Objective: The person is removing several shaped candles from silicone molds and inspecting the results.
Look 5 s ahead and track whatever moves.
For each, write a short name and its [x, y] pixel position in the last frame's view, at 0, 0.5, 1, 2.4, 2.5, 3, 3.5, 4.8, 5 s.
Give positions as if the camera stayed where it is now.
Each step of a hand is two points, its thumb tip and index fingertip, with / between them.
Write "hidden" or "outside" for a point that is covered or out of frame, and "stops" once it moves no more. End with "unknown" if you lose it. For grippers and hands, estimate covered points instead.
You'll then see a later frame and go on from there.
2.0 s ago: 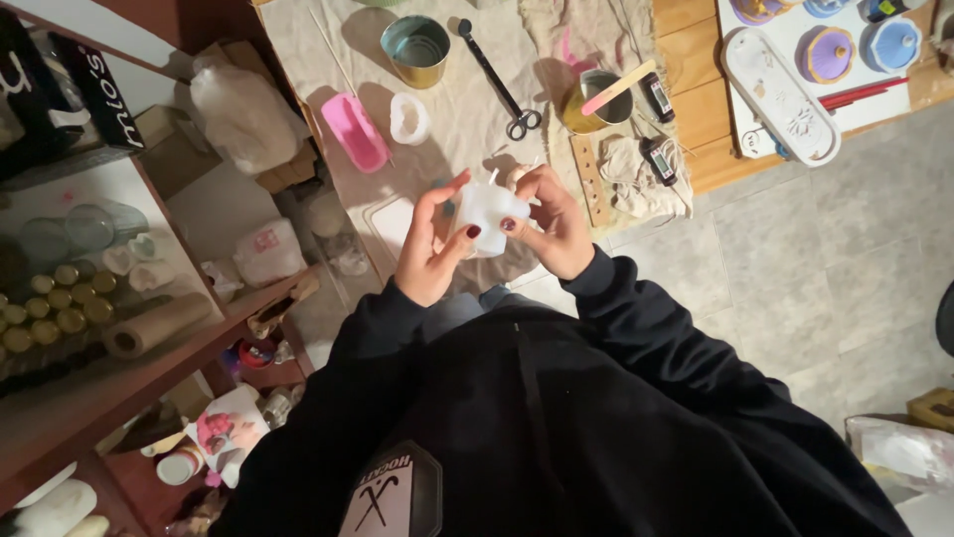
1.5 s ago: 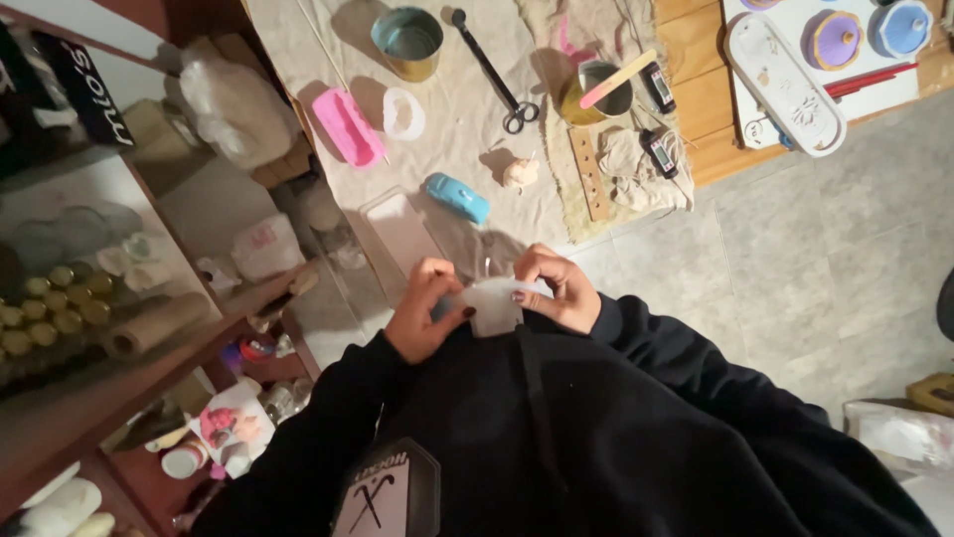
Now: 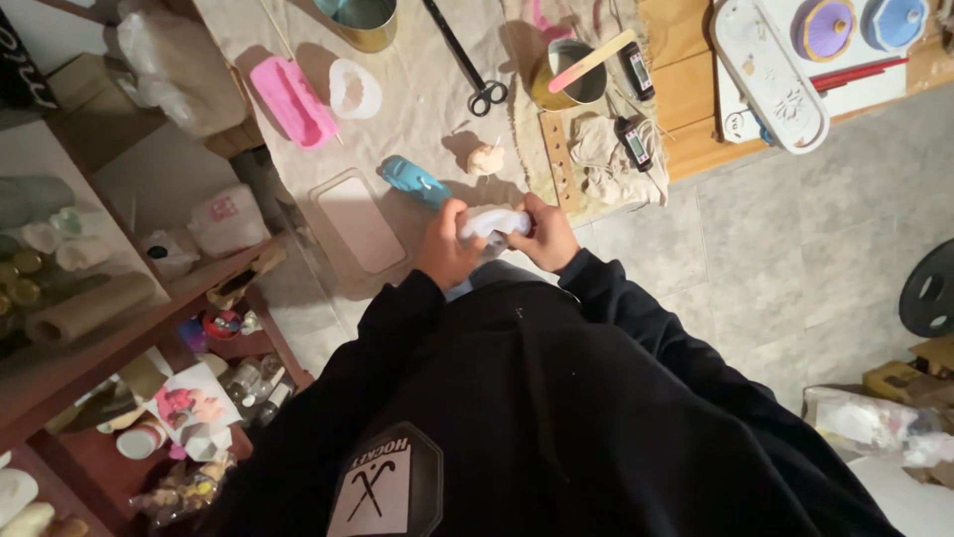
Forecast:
white square silicone mold: [493, 225] [492, 228] [489, 228] [354, 141] [319, 122] [349, 146] [352, 158] [368, 175] [412, 187]
mint green elephant candle: hidden [492, 207] [486, 206] [488, 181] [506, 177] [513, 193] [517, 247] [486, 190] [486, 190]
left hand: [484, 234]/[466, 208] [489, 235]/[473, 218] [487, 230]/[473, 218] [312, 114]/[385, 132] [273, 94]/[344, 115] [297, 136]/[358, 138] [309, 167]/[377, 130] [325, 176]/[383, 152] [364, 204]/[414, 153]
right hand: [505, 235]/[516, 221] [495, 236]/[511, 215] [496, 237]/[512, 223] [467, 204]/[478, 148] [477, 206]/[495, 148] [484, 235]/[514, 162] [479, 275]/[538, 210] [512, 210]/[548, 167] [565, 200]/[588, 167]

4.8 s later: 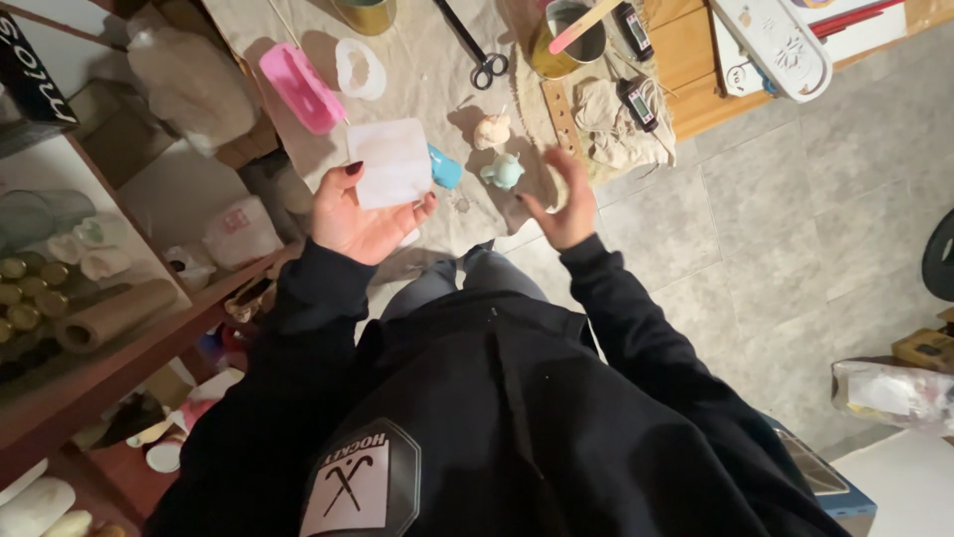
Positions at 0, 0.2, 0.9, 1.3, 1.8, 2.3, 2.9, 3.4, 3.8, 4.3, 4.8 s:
white square silicone mold: [391, 163] [434, 164] [463, 236] [261, 12] [306, 28] stops
mint green elephant candle: [502, 172] [502, 172] [502, 172] [502, 172] [497, 172] [484, 214] [489, 290] [511, 295] [511, 281] [515, 310] [501, 257]
left hand: [352, 165]/[403, 141] [393, 180]/[433, 135] [461, 260]/[448, 194] [282, 19]/outside [291, 64]/[286, 65] [503, 246]/[484, 157] [512, 268]/[477, 190] [522, 275]/[497, 214] [508, 329]/[498, 181] [510, 311]/[523, 263] [504, 286]/[478, 168]
right hand: [524, 194]/[555, 149] [576, 173]/[594, 141] [480, 264]/[460, 184] [554, 190]/[558, 157] [498, 199]/[510, 161] [519, 199]/[502, 183] [565, 285]/[599, 266] [533, 278]/[553, 285] [539, 260]/[566, 260] [548, 249]/[576, 231] [532, 257]/[553, 203]

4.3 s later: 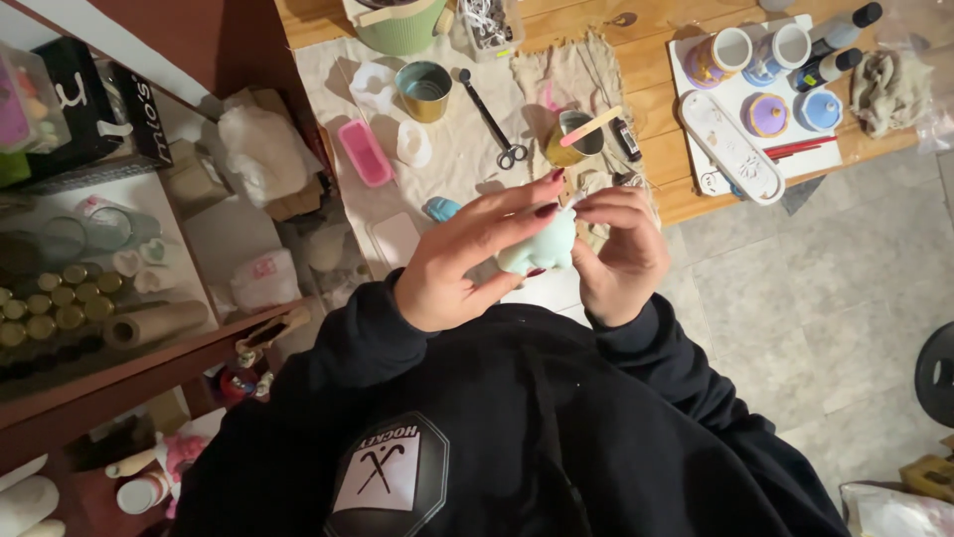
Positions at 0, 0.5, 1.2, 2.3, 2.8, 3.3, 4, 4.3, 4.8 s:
mint green elephant candle: [538, 242] [530, 210] [523, 211] [529, 204] [524, 204] [457, 195] [417, 182] [412, 177] [429, 153]
left hand: [527, 277]/[548, 206] [524, 257]/[514, 159] [528, 252]/[519, 156] [500, 233]/[508, 164] [489, 219]/[509, 169] [431, 213]/[443, 192] [387, 186]/[409, 166] [389, 188]/[411, 166] [407, 168]/[420, 141]
right hand: [562, 234]/[586, 221] [549, 241]/[570, 196] [540, 236]/[558, 195] [549, 233]/[559, 197] [551, 223]/[562, 185] [537, 215]/[545, 205] [502, 137]/[502, 135] [509, 135]/[512, 135] [477, 33]/[484, 24]

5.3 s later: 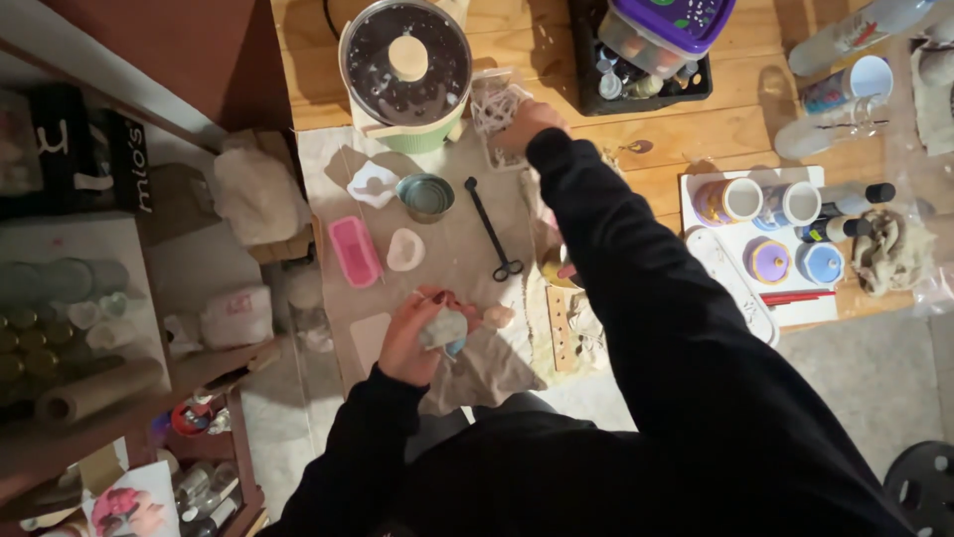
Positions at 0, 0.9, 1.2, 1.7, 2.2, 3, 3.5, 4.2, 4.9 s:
mint green elephant candle: [443, 330] [448, 337] [455, 337] [459, 321] [462, 330] [458, 332] [454, 329] [448, 330] [486, 168]
metal nail clippers: hidden hidden hidden hidden hidden hidden hidden [541, 127] [520, 146]
bundle of white wicks: [496, 107] [512, 114] [501, 114] [528, 128] [506, 121] [506, 115] [505, 103] stops
left hand: [434, 302]/[443, 303] [446, 315]/[454, 306] [450, 315]/[460, 307] [452, 301]/[460, 293] [457, 309]/[464, 301] [452, 311]/[462, 305] [447, 308]/[457, 301] [441, 310]/[452, 300] [503, 134]/[505, 123]
right hand: [491, 141]/[526, 115] [529, 149]/[535, 140] [508, 120]/[497, 83] [546, 157]/[533, 152] [531, 104]/[514, 96] [530, 110]/[516, 96] [527, 105]/[528, 89] [561, 132]/[549, 120] [545, 153]/[518, 123]

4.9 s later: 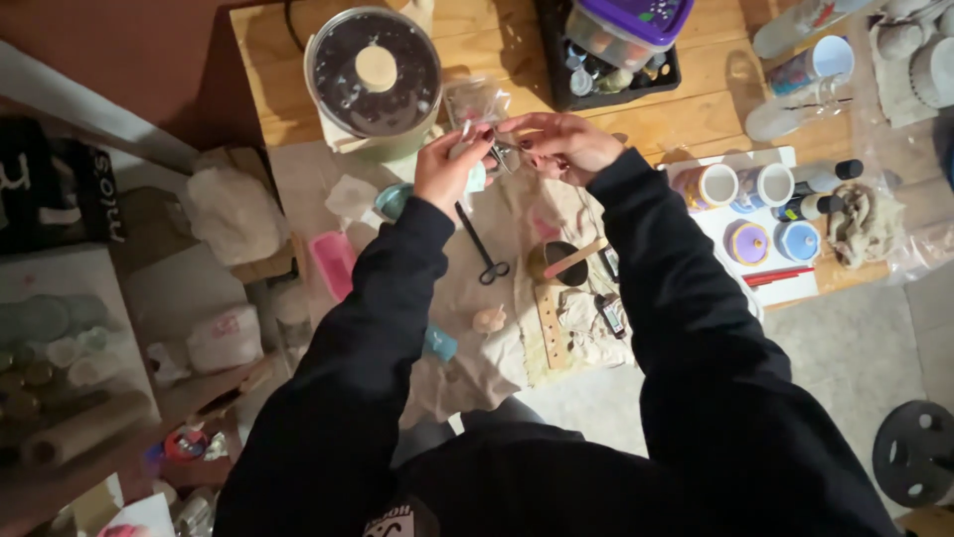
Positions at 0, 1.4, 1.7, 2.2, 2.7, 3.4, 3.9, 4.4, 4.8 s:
mint green elephant candle: [473, 175] [485, 152] [471, 167] [459, 255] [468, 320] [514, 412] [505, 492] [500, 505] [498, 493]
metal nail clippers: [504, 151] [506, 122] [497, 132] [489, 227] [526, 303] [581, 415] [561, 485] [554, 490] [553, 483]
left hand: [487, 140]/[488, 130] [491, 114]/[481, 105] [477, 130]/[473, 121] [471, 220]/[473, 211] [451, 275]/[482, 283] [495, 424]/[516, 375] outside/[503, 450] outside/[496, 464] outside/[501, 446]
right hand: [529, 154]/[500, 129] [525, 142]/[508, 120] [518, 142]/[504, 122] [517, 207]/[495, 225] [587, 335]/[578, 336] [604, 448]/[589, 415] [564, 514]/[586, 480] [553, 515]/[581, 495] [559, 513]/[584, 484]

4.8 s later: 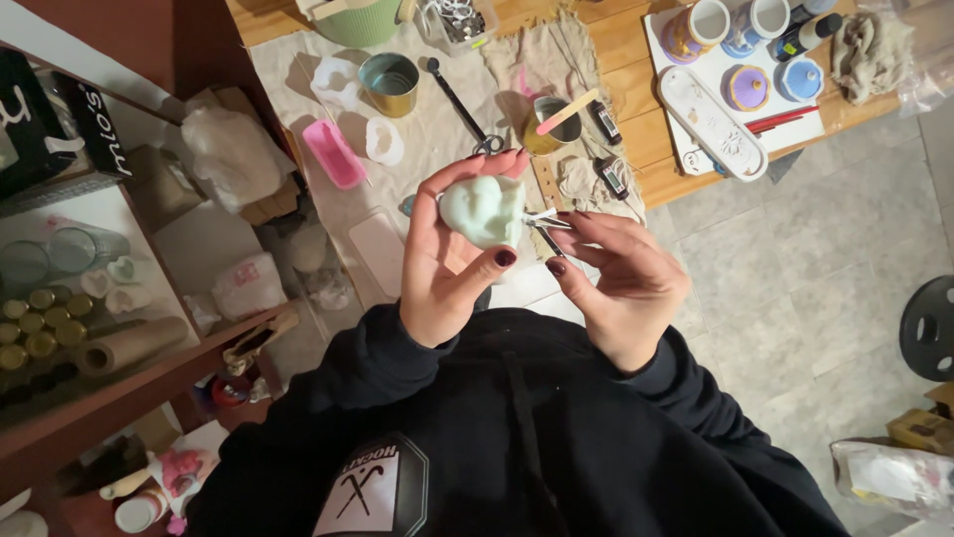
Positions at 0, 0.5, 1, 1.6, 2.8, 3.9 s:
mint green elephant candle: [483, 210] [489, 209] [488, 211] [484, 198] [463, 188] [468, 188]
metal nail clippers: [546, 228] [551, 220] [557, 224] [550, 206] [517, 193] [522, 190]
left hand: [512, 251]/[480, 169] [517, 241]/[490, 170] [518, 246]/[488, 174] [512, 225]/[484, 164] [479, 205]/[465, 168] [473, 202]/[469, 171]
right hand: [556, 259]/[576, 218] [563, 252]/[584, 213] [578, 244]/[594, 219] [564, 236]/[579, 202] [526, 217]/[542, 191] [532, 212]/[547, 180]

